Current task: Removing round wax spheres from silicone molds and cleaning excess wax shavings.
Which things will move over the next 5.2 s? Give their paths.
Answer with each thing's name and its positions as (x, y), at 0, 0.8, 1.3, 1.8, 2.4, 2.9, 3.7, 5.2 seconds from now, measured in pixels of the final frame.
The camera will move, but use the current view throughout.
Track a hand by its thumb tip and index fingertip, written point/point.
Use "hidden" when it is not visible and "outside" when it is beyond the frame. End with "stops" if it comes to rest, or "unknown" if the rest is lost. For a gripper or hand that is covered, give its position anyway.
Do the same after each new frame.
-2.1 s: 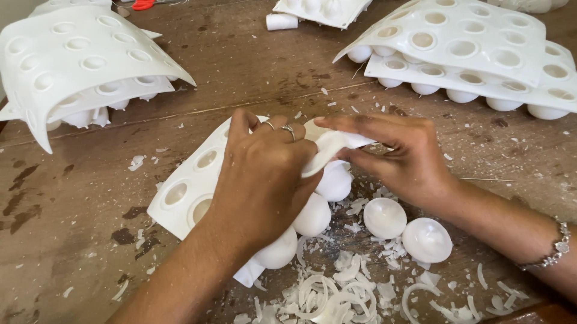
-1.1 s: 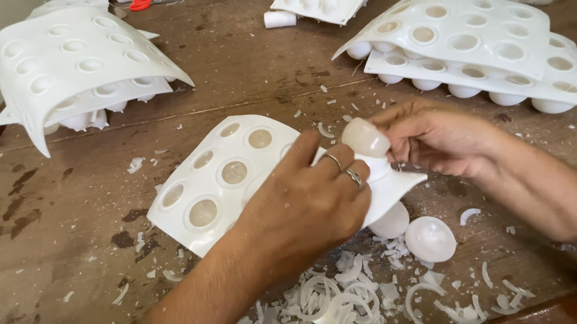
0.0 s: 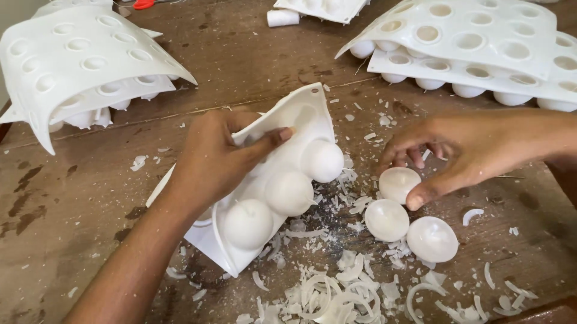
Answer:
white silicone sphere mold: (266, 180) (268, 193) (279, 181) (247, 169) (260, 175) (258, 173) (265, 186) (286, 159)
round wax piece with wick: hidden hidden hidden hidden hidden (290, 153) (286, 174) (391, 115)
left hand: (286, 139)/(273, 147) (319, 183)/(298, 162) (306, 164)/(287, 148) (307, 171)/(317, 169) (337, 181)/(327, 198) (340, 185)/(332, 203) (362, 210)/(345, 235) (344, 198)/(337, 173)
right hand: (416, 201)/(391, 170) (341, 200)/(319, 150) (325, 184)/(316, 162) (339, 165)/(325, 148) (333, 167)/(320, 141) (332, 168)/(331, 155) (340, 166)/(336, 144) (398, 126)/(377, 100)

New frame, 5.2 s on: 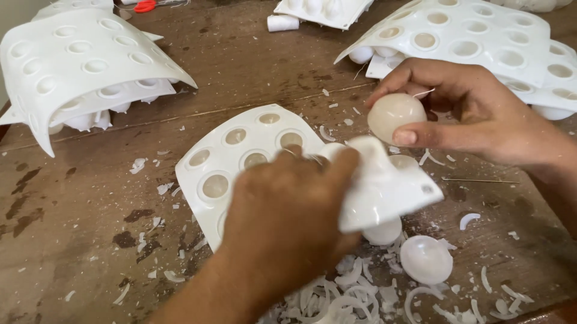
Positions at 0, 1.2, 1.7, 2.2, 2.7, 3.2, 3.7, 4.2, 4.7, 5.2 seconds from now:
white silicone sphere mold: (288, 162) (286, 176) (283, 187) (279, 162) (277, 156) (269, 160) (266, 154) (273, 158) (283, 159) (275, 160)
round wax piece with wick: (397, 118) (397, 178) stops
left hand: (347, 202)/(340, 176) (299, 134)/(290, 127) (293, 186)/(287, 99) (293, 237)/(272, 149) (302, 196)/(253, 144) (296, 207)/(249, 153) (288, 198)/(237, 145) (306, 204)/(257, 148) (259, 182)/(248, 146) (231, 179)/(246, 154)
right hand: (402, 128)/(380, 102) (326, 219)/(341, 81) (327, 241)/(305, 156) (329, 209)/(321, 150) (310, 201)/(310, 155) (303, 187)/(299, 158) (309, 180)/(310, 128) (302, 160)/(307, 131) (321, 147)/(333, 100) (285, 238)/(256, 232)

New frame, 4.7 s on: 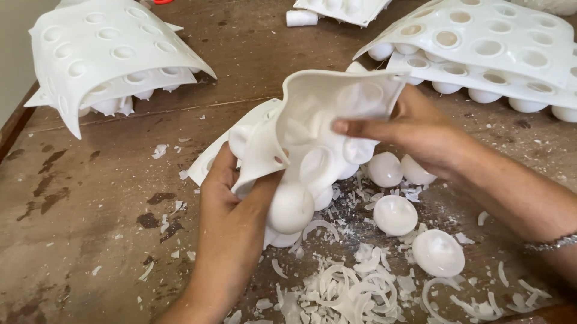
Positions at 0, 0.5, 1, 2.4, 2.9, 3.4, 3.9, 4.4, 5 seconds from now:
white silicone sphere mold: (302, 148) (297, 147) (279, 159) stops
round translucent wax piece: hidden hidden hidden (327, 135) (318, 132) (316, 133) (316, 133) (312, 131) (309, 135)
left hand: (281, 168)/(270, 134) (254, 165)/(266, 143) (321, 249)/(279, 187) (302, 205)/(288, 158) (296, 196)/(278, 148) (293, 192)/(281, 147) (290, 188)/(283, 151) (284, 186)/(281, 147) (296, 195)/(280, 153)
right hand: (339, 138)/(350, 94) (304, 223)/(279, 214) (310, 232)/(301, 195) (335, 195)/(318, 159) (333, 171)/(331, 153) (338, 167)/(336, 146) (336, 171)/(338, 154) (334, 168)/(332, 165) (324, 187)/(320, 137)

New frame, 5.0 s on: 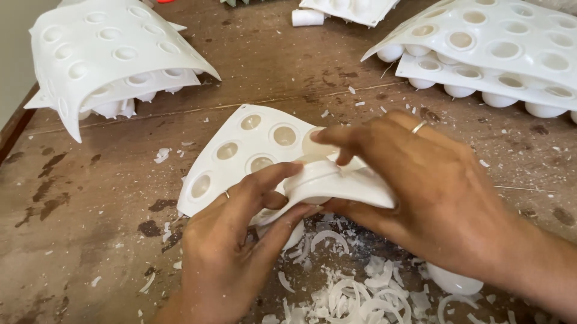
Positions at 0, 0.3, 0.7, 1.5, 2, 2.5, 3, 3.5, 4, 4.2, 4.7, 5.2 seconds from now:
white silicone sphere mold: (284, 167) (284, 171) (284, 173) (305, 199) (309, 196) (311, 194) (317, 192) (303, 181) (294, 160) (298, 163) (302, 179) (311, 180)
round translucent wax piece: (317, 142) (318, 140) (319, 140) (326, 146) (335, 152) (344, 157) (369, 95) (394, 123) (416, 147) hidden hidden hidden
round translucent wax piece: hidden (289, 167) (293, 167) (322, 193) (340, 145) (356, 128) (407, 68) (418, 119) (407, 113) stops
left hand: (304, 207)/(287, 162) (302, 211)/(280, 153) (297, 208)/(274, 175) (289, 245)/(300, 219) (312, 267)/(307, 244) (347, 266)/(347, 232) (339, 265)/(352, 212) (273, 197)/(290, 192) (253, 170)/(275, 185) (249, 170)/(272, 163) (253, 163)/(267, 162) (261, 163)/(276, 157)
right hand: (334, 198)/(330, 145) (334, 196)/(317, 162) (337, 184)/(319, 173) (342, 208)/(319, 185) (363, 128)/(349, 125) (340, 157)/(337, 128) (375, 105)/(375, 64) (408, 164)/(390, 121) (400, 173)/(377, 107) (367, 172)/(354, 124) (373, 191)/(352, 143) (395, 190)/(355, 152)

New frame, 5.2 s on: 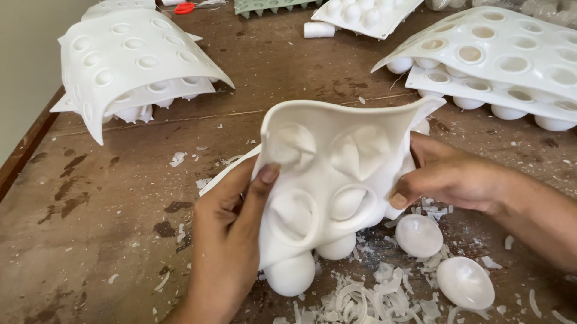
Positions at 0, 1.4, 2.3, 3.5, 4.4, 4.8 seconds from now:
white silicone sphere mold: (320, 189) (317, 189) (311, 189) (305, 183) (320, 204) (320, 204)
left hand: (272, 173)/(287, 166) (249, 170)/(276, 171) (240, 169)/(267, 166) (222, 163)/(252, 165) (303, 204)/(277, 162) (295, 191)/(275, 154)
right hand: (404, 199)/(363, 160) (378, 173)/(356, 146) (369, 157)/(366, 144) (379, 138)/(364, 151) (388, 199)/(373, 195) (390, 199)/(374, 197)

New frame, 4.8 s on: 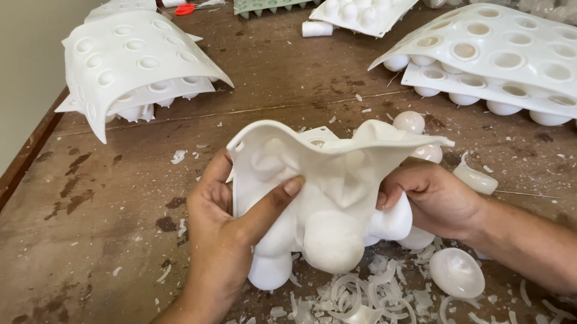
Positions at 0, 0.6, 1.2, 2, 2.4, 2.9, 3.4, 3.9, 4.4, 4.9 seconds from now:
white silicone sphere mold: (320, 198) (317, 187) (329, 176) (306, 193) (308, 193) (309, 192) (305, 192) stops
left hand: (295, 184)/(276, 148) (256, 170)/(273, 148) (286, 182)/(283, 150) (270, 167)/(304, 188) (270, 164)/(305, 183) (269, 163)/(302, 185) (264, 164)/(301, 187) (265, 164)/(301, 187) (267, 166)/(300, 185) (269, 166)/(301, 178)
right hand: (390, 195)/(375, 192) (384, 150)/(365, 144) (388, 127)/(376, 127) (322, 185)/(307, 175) (338, 171)/(320, 157) (350, 167)/(320, 155) (305, 196)/(302, 169) (294, 203)/(298, 166) (296, 206)/(300, 166) (301, 191)/(310, 166)

